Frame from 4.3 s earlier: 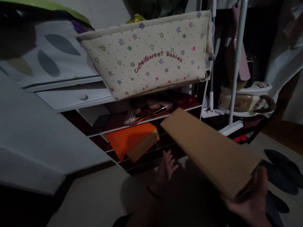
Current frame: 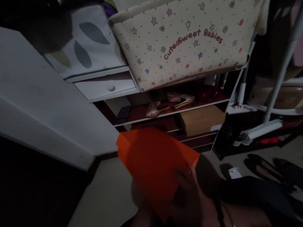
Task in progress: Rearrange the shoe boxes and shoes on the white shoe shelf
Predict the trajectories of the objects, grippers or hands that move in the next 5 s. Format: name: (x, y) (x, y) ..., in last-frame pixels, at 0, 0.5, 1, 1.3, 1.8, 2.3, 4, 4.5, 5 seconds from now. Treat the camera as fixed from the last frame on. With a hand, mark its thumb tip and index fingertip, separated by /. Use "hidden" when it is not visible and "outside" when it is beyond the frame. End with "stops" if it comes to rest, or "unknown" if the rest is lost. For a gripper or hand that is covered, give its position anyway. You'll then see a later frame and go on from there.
orange shoe box: (156, 167) (163, 159) (159, 138) (159, 131) (159, 129) (159, 128) (164, 122) stops
glittery gold high heel: (155, 110) (155, 110) (155, 110) (155, 110) (155, 110) (155, 110) hidden (162, 99) (156, 101)
glittery gold high heel: (182, 100) (182, 100) (182, 100) (182, 100) (182, 100) (182, 100) (178, 96) (174, 97) (172, 98)
right hand: (167, 203)/(163, 189) (188, 163)/(194, 151) (173, 153)/(180, 142) (175, 142)/(175, 131) unknown

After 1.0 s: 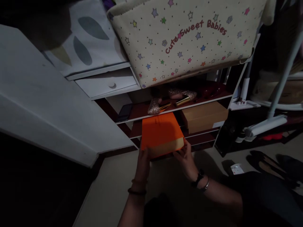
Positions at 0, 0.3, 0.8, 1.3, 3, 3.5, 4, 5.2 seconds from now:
orange shoe box: (161, 134) (161, 128) (160, 126) (160, 126) (164, 122) stops
glittery gold high heel: (156, 107) (156, 107) (156, 107) (156, 107) hidden (163, 96) (157, 98) (158, 98)
glittery gold high heel: (184, 96) (184, 96) (184, 96) (184, 96) (180, 93) (175, 94) (173, 95) (173, 94)
dark red high heel: (206, 92) (206, 92) (206, 92) (206, 92) (206, 92) (206, 92) (206, 92) (199, 90)
left hand: (147, 145)/(148, 138) (147, 134)/(150, 134) (146, 129)/(149, 134) (147, 129)/(150, 133) unknown
right hand: (175, 149)/(182, 139) (177, 139)/(177, 128) unknown

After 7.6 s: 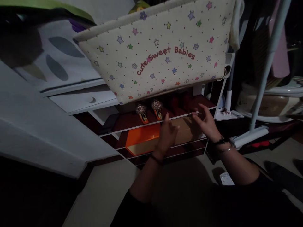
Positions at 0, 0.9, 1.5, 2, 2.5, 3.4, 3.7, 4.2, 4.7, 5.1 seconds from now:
brown cardboard shoe box: (187, 130) (187, 130) (187, 130) (187, 130) (187, 130) (187, 130) (189, 129) (192, 134) (194, 130) (188, 135)
left hand: (179, 127)/(169, 113) (183, 169)/(180, 163) (162, 208)/(133, 149) (163, 207)/(131, 153) (174, 160)/(171, 173) (182, 162)/(180, 162) (168, 142)/(173, 142) (176, 154)/(180, 150) (181, 163)/(178, 150) (185, 168)/(185, 157)
right hand: (191, 115)/(196, 105) (176, 157)/(176, 154) (190, 177)/(193, 130) (193, 178)/(195, 131) (179, 151)/(186, 164) (182, 152)/(180, 151) (184, 140)/(179, 128) (190, 156)/(184, 149) (205, 142)/(201, 129) (182, 181)/(172, 172)

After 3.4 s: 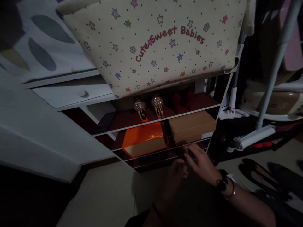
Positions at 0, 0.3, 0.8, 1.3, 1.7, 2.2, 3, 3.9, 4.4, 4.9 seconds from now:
brown cardboard shoe box: (192, 127) (193, 128) (196, 133) (199, 127) stops
orange shoe box: (144, 139) (144, 139) (144, 139) (144, 139) (144, 139) (144, 140) (133, 143) stops
glittery gold high heel: (141, 108) (141, 108) (141, 108) (141, 108) (141, 108) (141, 108) (141, 108) (141, 108) (141, 108) (131, 109)
glittery gold high heel: (158, 104) (158, 104) (158, 104) (158, 104) (158, 104) (158, 104) (158, 104) (158, 104) (162, 103) (167, 101)
dark red high heel: (177, 100) (177, 100) (177, 100) (177, 100) (177, 100) (177, 100) (177, 100) (186, 100) (191, 100) (197, 100)
dark red high heel: (190, 97) (190, 97) (190, 97) (190, 97) (190, 97) (190, 97) (188, 95) hidden hidden (210, 98)
left hand: (186, 164)/(183, 164) (169, 143)/(174, 142) (179, 155)/(182, 151) (184, 165)/(180, 151) (188, 171)/(188, 158) (180, 156)/(174, 143) (171, 169)/(169, 163) (169, 171)/(167, 161) (169, 175)/(166, 163) (170, 177)/(167, 168)
right hand: (185, 153)/(183, 152) (187, 140)/(182, 126) (194, 158)/(187, 150) (210, 142)/(205, 127) (187, 186)/(176, 175) (192, 164)/(187, 160) (195, 111)/(187, 101) (191, 103)/(190, 91) (170, 111)/(167, 98) (135, 116)/(130, 105)

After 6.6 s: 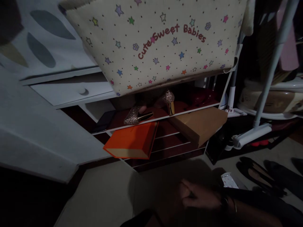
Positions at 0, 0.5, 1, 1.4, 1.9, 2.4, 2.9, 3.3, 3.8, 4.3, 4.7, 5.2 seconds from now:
brown cardboard shoe box: (200, 125) (200, 125) (200, 125) (200, 125) (200, 125) (200, 125) (200, 125) (200, 125) (200, 125) (201, 126) (198, 131) (209, 157)

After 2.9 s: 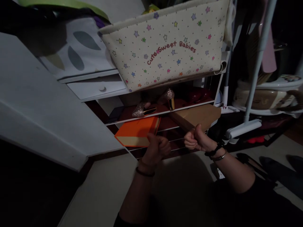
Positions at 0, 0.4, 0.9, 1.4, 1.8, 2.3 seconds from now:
brown cardboard shoe box: (197, 119) (197, 119) (197, 119) (195, 119) (194, 124) (200, 143)
left hand: (149, 130)/(158, 148) (151, 130)/(160, 149) (153, 129)/(162, 148) (178, 132)/(187, 134) (176, 136)/(186, 137) (171, 141)/(186, 139)
right hand: (199, 122)/(197, 141) (202, 121)/(199, 141) (205, 122)/(202, 141) (205, 122)/(211, 111) (196, 146)/(190, 133) (214, 175)/(218, 167)

